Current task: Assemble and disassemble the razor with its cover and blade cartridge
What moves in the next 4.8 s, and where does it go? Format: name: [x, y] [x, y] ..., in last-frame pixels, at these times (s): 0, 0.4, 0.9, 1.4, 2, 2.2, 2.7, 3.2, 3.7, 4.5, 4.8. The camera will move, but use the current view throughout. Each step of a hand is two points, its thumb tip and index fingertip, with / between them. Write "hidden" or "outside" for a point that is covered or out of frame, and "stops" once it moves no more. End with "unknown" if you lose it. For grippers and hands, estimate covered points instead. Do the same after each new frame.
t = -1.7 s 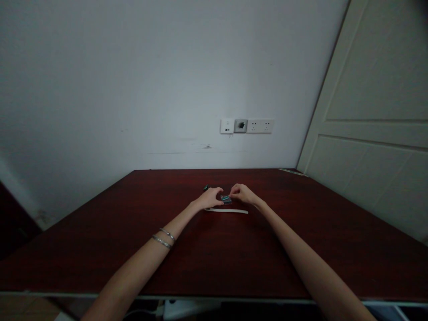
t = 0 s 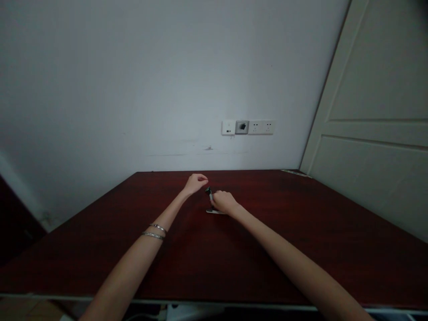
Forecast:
black and silver razor handle: [212, 199] [208, 192] [238, 184] [267, 190] [266, 192] [264, 189] [267, 193] stops
clear cartridge case with teal blades: [228, 200] [228, 200] [228, 200] [228, 200] [229, 199] [230, 200] [235, 197] [244, 197] [276, 190] [279, 195] [279, 195]
white toothbrush: [217, 212] [217, 212] [217, 212] [217, 212] [217, 212] [217, 212] [217, 212] [217, 212] [217, 212] [234, 210] [233, 208]
black and teal razor head: [209, 190] [208, 188] [234, 176] [262, 183] stops
left hand: [207, 182]/[208, 182] [201, 184]/[202, 184] [219, 201]/[218, 191] [225, 205]/[227, 193] [225, 205]/[227, 191] [225, 206]/[227, 189] [232, 205]/[234, 185] [243, 206]/[245, 185] [230, 207]/[232, 205] [232, 214]/[235, 214] [231, 211]/[234, 213]
right hand: [212, 200]/[214, 201] [211, 199]/[210, 197] [238, 187]/[238, 190] [269, 195]/[270, 198] [266, 196]/[268, 195] [262, 193]/[264, 190] [243, 207]/[237, 190] [247, 206]/[243, 196] [280, 195]/[275, 183] [286, 200]/[277, 188] [270, 193]/[267, 191]

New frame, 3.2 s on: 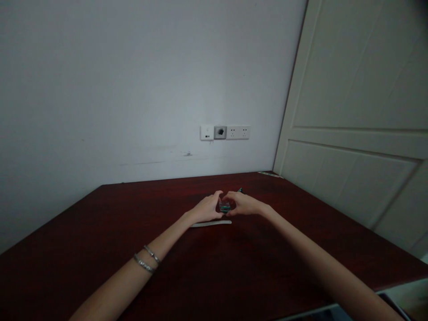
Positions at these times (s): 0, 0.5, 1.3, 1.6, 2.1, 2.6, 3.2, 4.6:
clear cartridge case with teal blades: [225, 207] [255, 194] [257, 199] stops
white toothbrush: [210, 223] [210, 223] [215, 223] [214, 221] [218, 221] [246, 209] [270, 199] [270, 200]
left hand: [224, 216]/[225, 193] [211, 219]/[213, 216] [214, 226]/[217, 225] [213, 223]/[216, 225] [215, 221]/[216, 223] [209, 200]/[213, 194] [189, 200]/[192, 194] [185, 214]/[184, 207]
right hand: [228, 216]/[224, 205] [258, 199]/[253, 188] [264, 203]/[256, 191] [249, 199]/[246, 196] [227, 224]/[229, 226] unknown

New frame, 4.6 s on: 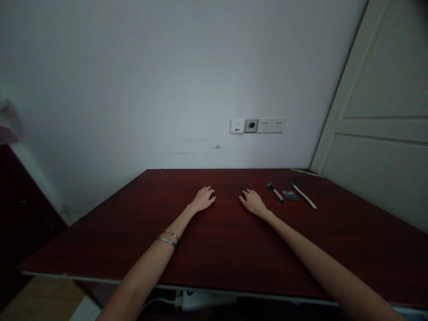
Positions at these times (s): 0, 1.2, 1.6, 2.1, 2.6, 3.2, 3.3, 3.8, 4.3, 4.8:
black and silver razor handle: [278, 193] [278, 193] [278, 193] [273, 189] [271, 188] [233, 176] [232, 176] [219, 190] [210, 201] [210, 202]
black and teal razor head: [270, 185] [270, 185] [270, 185] [269, 185] [264, 180] [226, 166] [225, 166] [215, 174] [211, 190] [211, 189]
left hand: [215, 197]/[214, 192] [213, 197]/[213, 193] [213, 197]/[213, 192] [213, 197]/[213, 192] [213, 197]/[213, 192] [232, 176]/[232, 181] [233, 175]/[233, 180] [220, 183]/[218, 188] [211, 199]/[208, 200] [212, 198]/[206, 200]
right hand: [240, 196]/[243, 191] [241, 196]/[243, 192] [251, 190]/[250, 186] [275, 192]/[276, 191] [271, 189]/[271, 190] [235, 179]/[232, 177] [234, 180]/[231, 178] [247, 184]/[247, 179] [291, 190]/[288, 188] [308, 197]/[311, 199]

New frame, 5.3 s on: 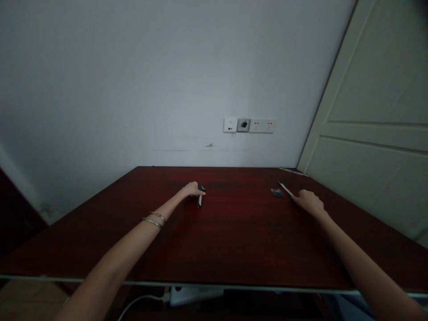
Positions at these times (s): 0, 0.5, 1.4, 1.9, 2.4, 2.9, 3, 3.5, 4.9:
clear cartridge case with teal blades: [277, 193] [277, 193] [277, 193] [277, 193] [277, 193] [277, 193] [277, 193] hidden [232, 194]
white toothbrush: [289, 193] [288, 192] [224, 185] [219, 189] [211, 201] stops
left hand: [204, 195]/[197, 196] [206, 184]/[200, 188] [226, 178]/[221, 185] [221, 186]/[218, 189] [214, 196]/[211, 195] [213, 199]/[210, 197] [213, 198]/[210, 196] [202, 188]/[197, 191] [204, 191]/[198, 199]
right hand: [291, 197]/[297, 199] [290, 196]/[293, 196] [226, 190]/[227, 192] [220, 193]/[223, 194] [223, 193]/[226, 200] [223, 194]/[225, 201] [224, 194]/[226, 200] [265, 189]/[263, 181] [230, 201]/[229, 186]

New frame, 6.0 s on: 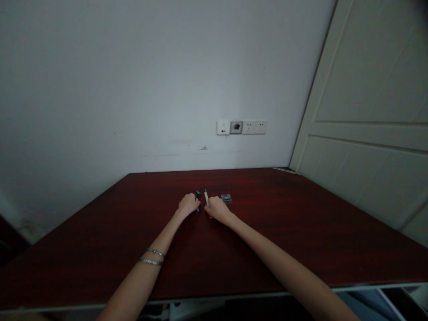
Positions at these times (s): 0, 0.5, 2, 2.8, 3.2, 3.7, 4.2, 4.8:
black and silver razor handle: [198, 204] [200, 204] [200, 204] [200, 204] [200, 201] [200, 194] [210, 191] [217, 194]
black and teal razor head: [199, 193] [201, 193] [201, 193] [201, 193] [201, 194] [202, 185] [213, 181] [215, 178]
left hand: [199, 203]/[196, 203] [202, 203]/[198, 205] [186, 196]/[181, 191] [198, 197]/[193, 199] [201, 204]/[198, 206] [202, 197]/[198, 201] [211, 196]/[207, 201] [199, 182]/[201, 190]
right hand: [207, 206]/[210, 205] [209, 206]/[213, 207] [243, 192]/[244, 188] [244, 192]/[244, 188] [243, 192]/[244, 188] [238, 180]/[236, 182] [210, 188]/[207, 193] [214, 185]/[214, 189]

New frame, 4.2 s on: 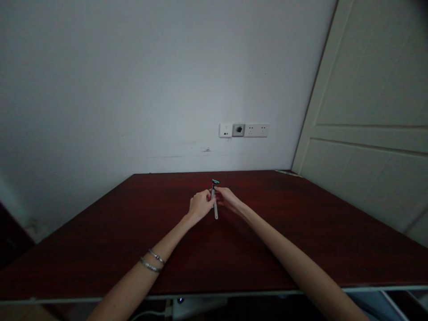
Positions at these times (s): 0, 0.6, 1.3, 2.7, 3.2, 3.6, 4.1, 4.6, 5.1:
black and silver razor handle: [213, 192] [220, 194] [220, 202] [222, 205] [223, 202] [223, 201] [226, 188] [220, 190] [210, 185]
black and teal razor head: [216, 181] [218, 178] [215, 186] [214, 193] [206, 201] stops
left hand: [214, 196]/[210, 201] [203, 182]/[205, 190] [208, 178]/[217, 181] [211, 182]/[223, 183] [201, 182]/[211, 185] [200, 182]/[206, 184] [209, 188]/[209, 188] [223, 199]/[224, 194] [215, 187]/[214, 187]
right hand: [213, 188]/[210, 193] [217, 185]/[218, 189] [214, 190]/[217, 196] [217, 190]/[217, 200] [218, 187]/[218, 198] [220, 186]/[217, 197] [224, 180]/[222, 180] [218, 187]/[219, 186] [219, 190]/[218, 190]

